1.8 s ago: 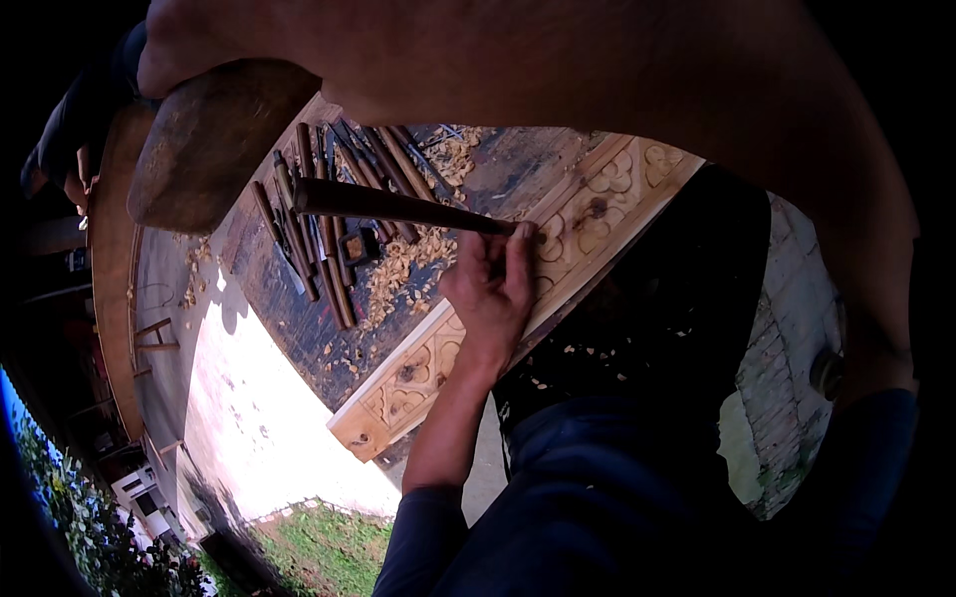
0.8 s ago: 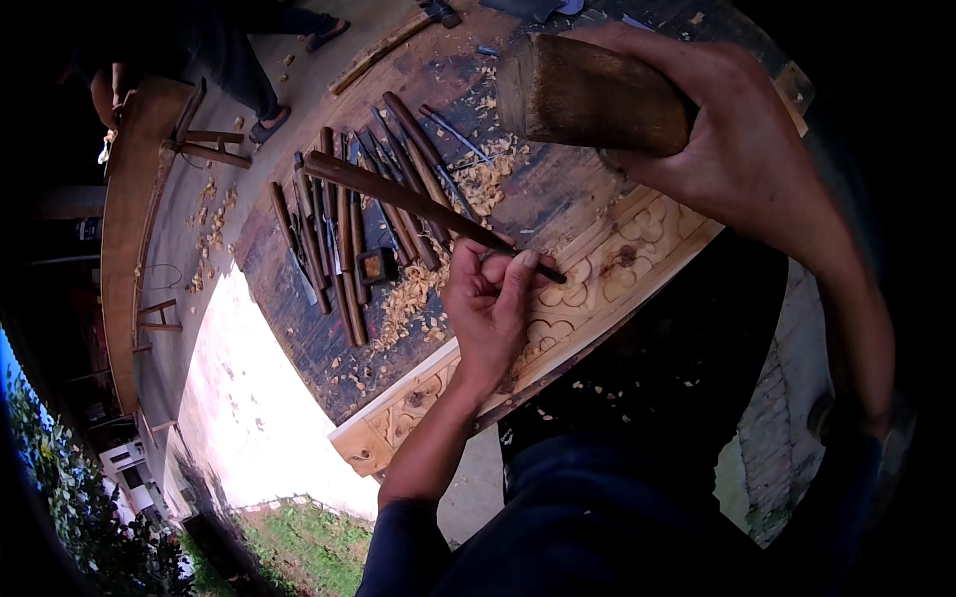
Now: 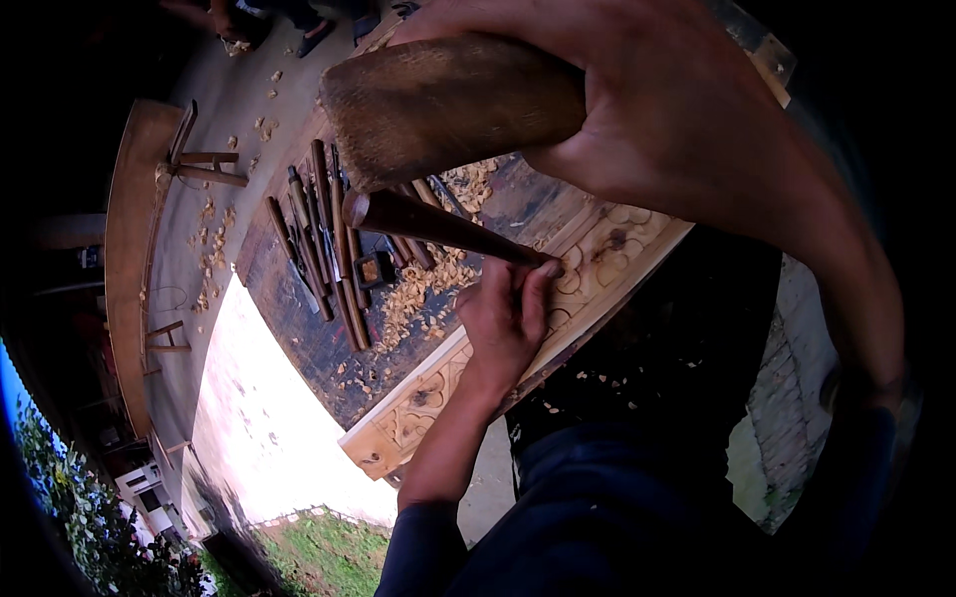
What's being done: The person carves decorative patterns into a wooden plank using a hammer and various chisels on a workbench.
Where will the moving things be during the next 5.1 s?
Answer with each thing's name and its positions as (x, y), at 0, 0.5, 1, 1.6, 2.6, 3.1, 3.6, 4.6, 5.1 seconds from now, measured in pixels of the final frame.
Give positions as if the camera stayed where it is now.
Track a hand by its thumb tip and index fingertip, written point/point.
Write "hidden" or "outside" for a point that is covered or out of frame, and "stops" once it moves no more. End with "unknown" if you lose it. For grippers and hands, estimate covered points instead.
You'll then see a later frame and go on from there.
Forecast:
wooden mallet: (448, 107) (481, 45) (654, 120) (682, 147) (731, 125) (718, 111) (711, 108) outside outside
narrow chisel with long wooden handle: (456, 233) (492, 228) (407, 214) (437, 152) (683, 174) (654, 162) (640, 161) (620, 138) (657, 162)
left hand: (545, 261)/(531, 255) (548, 257)/(537, 254) (494, 238)/(487, 228) (519, 214)/(520, 201) (682, 199)/(661, 164) (656, 180)/(628, 160) (645, 175)/(613, 155) (625, 180)/(593, 140) (646, 189)/(624, 146)
right hand: (532, 131)/(453, 62) (556, 46)/outside (652, 179)/(639, 70) (668, 185)/(669, 114) (717, 145)/(719, 117) (717, 141)/(718, 118) (713, 138)/(712, 115) (719, 23)/outside (714, 13)/outside

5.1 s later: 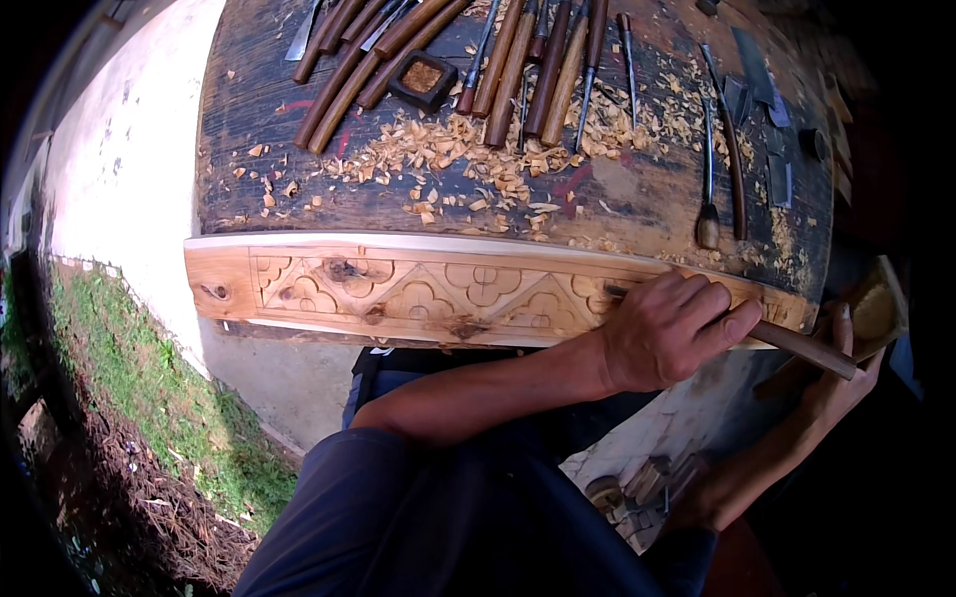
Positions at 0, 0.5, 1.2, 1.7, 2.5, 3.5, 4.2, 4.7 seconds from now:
wooden mallet: (872, 313) (871, 308) (876, 299) (872, 307) (795, 326) (780, 266) (774, 243) (806, 273)
narrow chisel with long wooden handle: (754, 328) (754, 306) (749, 292) (751, 300) (756, 347) (587, 185) (583, 169) (668, 178)
left hand: (722, 321)/(756, 297) (711, 305)/(747, 279) (711, 299)/(748, 273) (711, 306)/(746, 280) (714, 329)/(734, 308) (462, 190)/(476, 160) (459, 194)/(468, 162) (474, 216)/(552, 155)
right hand: (843, 305)/(857, 295) (841, 308)/(859, 295) (852, 306)/(879, 291) (841, 312)/(870, 297) (772, 327)/(788, 311) (795, 292)/(800, 243) (797, 272)/(795, 225) (730, 204)/(734, 198)

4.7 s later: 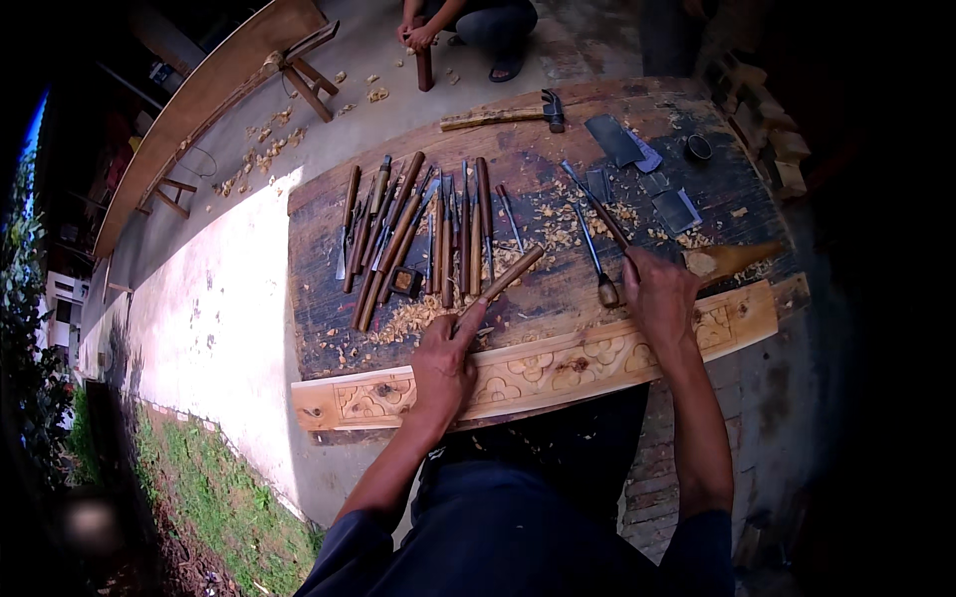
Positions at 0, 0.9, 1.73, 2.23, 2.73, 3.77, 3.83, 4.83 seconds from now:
narrow chisel with long wooden handle: (497, 287) (548, 238) stops
flared gouge with long dark handle: (606, 218) (535, 234) (411, 269) (684, 311) (633, 468) (579, 453) (578, 455) (575, 460)
left hand: (456, 350)/(479, 300) (538, 356)/(528, 318) (499, 423)/(472, 352) (509, 427)/(485, 357) (589, 493)/(612, 473) (577, 496)/(569, 467) (578, 499)/(570, 468) (581, 505)/(575, 476)
right hand: (631, 263)/(633, 256) (593, 265)/(591, 238) (435, 261)/(438, 260) (654, 398)/(662, 369) (614, 508)/(611, 506) (579, 512)/(576, 495) (580, 515)/(576, 499) (586, 520)/(583, 502)

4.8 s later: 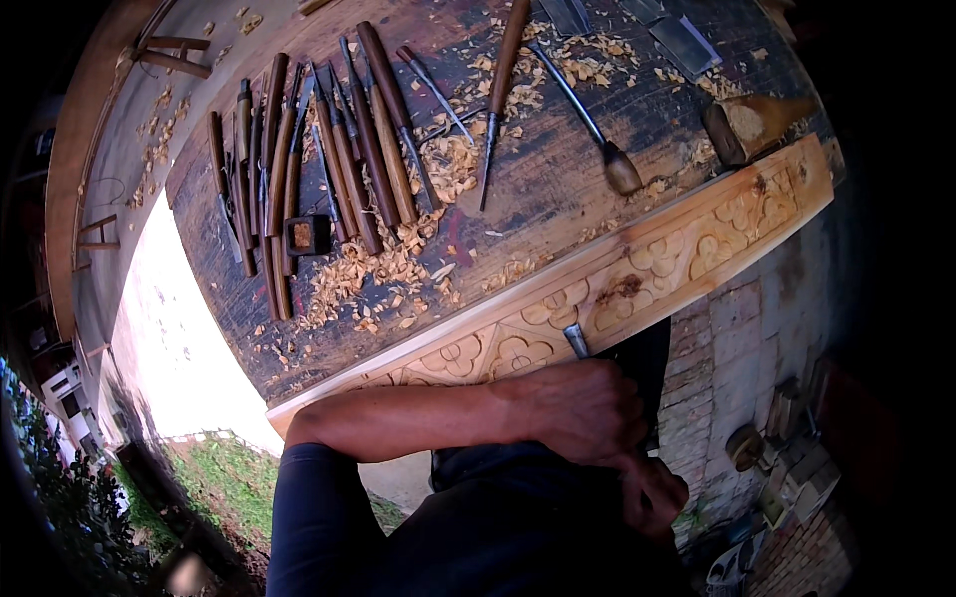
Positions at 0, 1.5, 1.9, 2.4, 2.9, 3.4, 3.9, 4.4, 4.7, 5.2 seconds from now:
flared gouge with long dark handle: (612, 418) (616, 403) (622, 414) (624, 413) (640, 398) (636, 392) (642, 399) (644, 393) (648, 393) (652, 381)
left hand: (630, 471)/(613, 427) (646, 455)/(616, 418) (639, 472)/(625, 426) (642, 471)/(627, 425) (646, 451)/(640, 408) (650, 445)/(641, 406) (653, 429)/(646, 403) (652, 419)/(649, 395) (657, 423)/(653, 398) (659, 412)/(649, 391)
right hand: (633, 468)/(627, 452) (636, 458)/(630, 452) (644, 458)/(644, 442) (647, 458)/(650, 437) (677, 444)/(668, 421) (675, 438)/(666, 416) (676, 438)/(671, 424) (680, 436)/(674, 419) (689, 440)/(682, 417) (697, 422)/(686, 403)

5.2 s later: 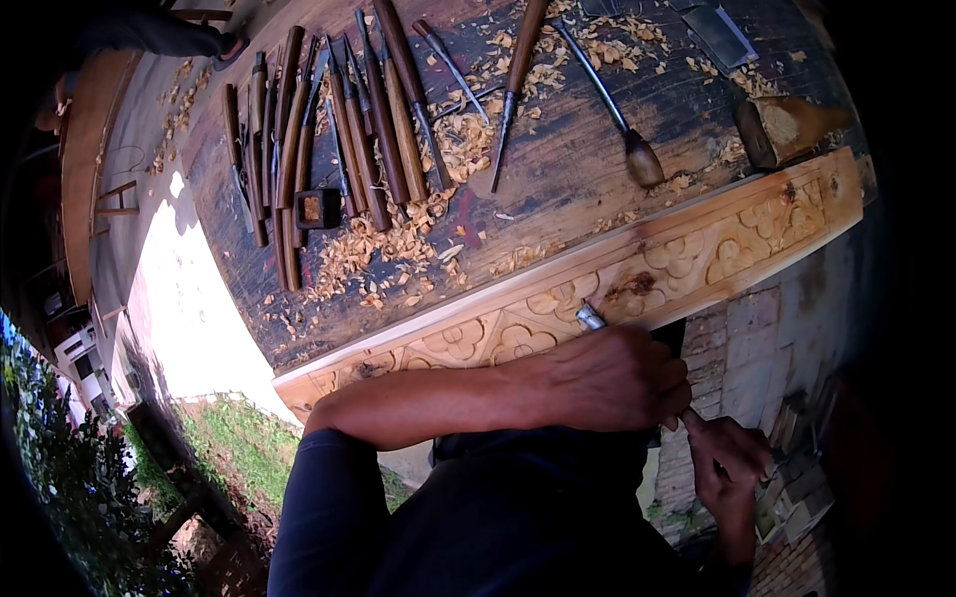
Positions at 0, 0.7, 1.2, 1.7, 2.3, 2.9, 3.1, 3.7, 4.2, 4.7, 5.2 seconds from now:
flared gouge with long dark handle: (657, 384) (661, 393) (663, 390) (669, 379) (670, 372) (657, 398) (655, 396) (659, 392) (663, 384) (665, 381) (671, 367)
left hand: (660, 417)/(653, 395) (656, 411)/(668, 399) (658, 412)/(676, 395) (664, 399)/(678, 383) (669, 389)/(672, 376) (651, 421)/(652, 406) (652, 420)/(651, 403) (663, 423)/(658, 399) (668, 419)/(662, 392) (671, 417)/(663, 390) (679, 411)/(668, 381)
right hand: (697, 432)/(689, 412) (697, 439)/(692, 421) (700, 441)/(693, 420) (712, 421)/(703, 400) (713, 411)/(702, 391) (683, 445)/(681, 428) (686, 443)/(682, 424) (696, 440)/(691, 415) (702, 431)/(693, 409) (705, 425)/(697, 403) (712, 405)/(703, 387)

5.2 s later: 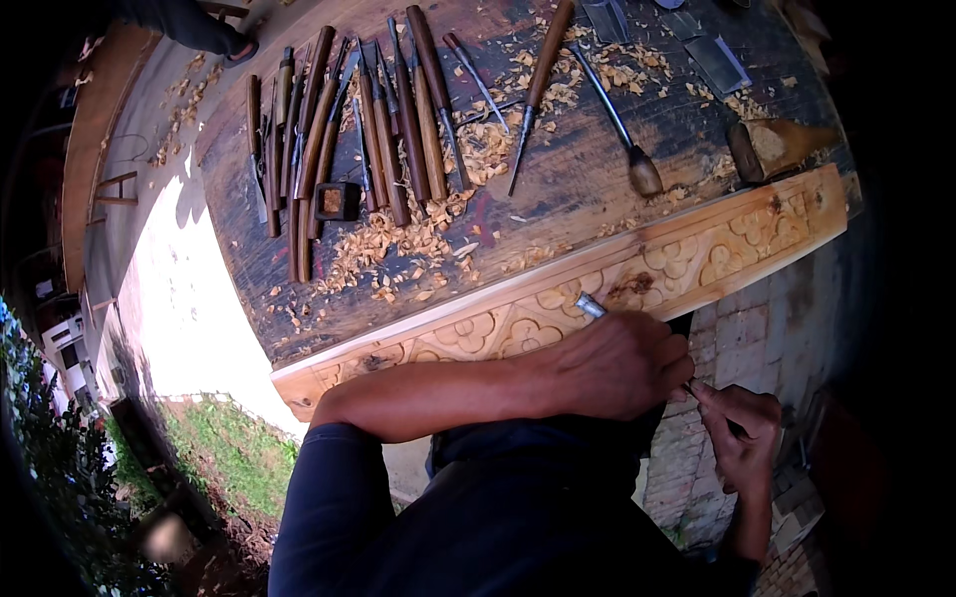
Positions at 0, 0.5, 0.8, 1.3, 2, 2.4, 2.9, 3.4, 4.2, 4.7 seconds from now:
flared gouge with long dark handle: (665, 364) (644, 397) (619, 410) (600, 413) (595, 410) (593, 403) (591, 398) (603, 415) stops
left hand: (674, 405)/(663, 376) (649, 444)/(643, 412) (625, 465)/(615, 424) (601, 477)/(593, 428) (608, 472)/(588, 425) (616, 463)/(591, 420) (624, 456)/(593, 416) (597, 473)/(595, 432) (606, 468)/(591, 425) (610, 465)/(594, 423)
right hand: (705, 401)/(696, 381) (662, 457)/(666, 425) (608, 474)/(613, 444) (595, 477)/(596, 453) (589, 477)/(592, 455) (584, 471)/(590, 444) (573, 467)/(582, 437) (596, 468)/(606, 443) (603, 472)/(606, 453) (602, 475)/(609, 452)

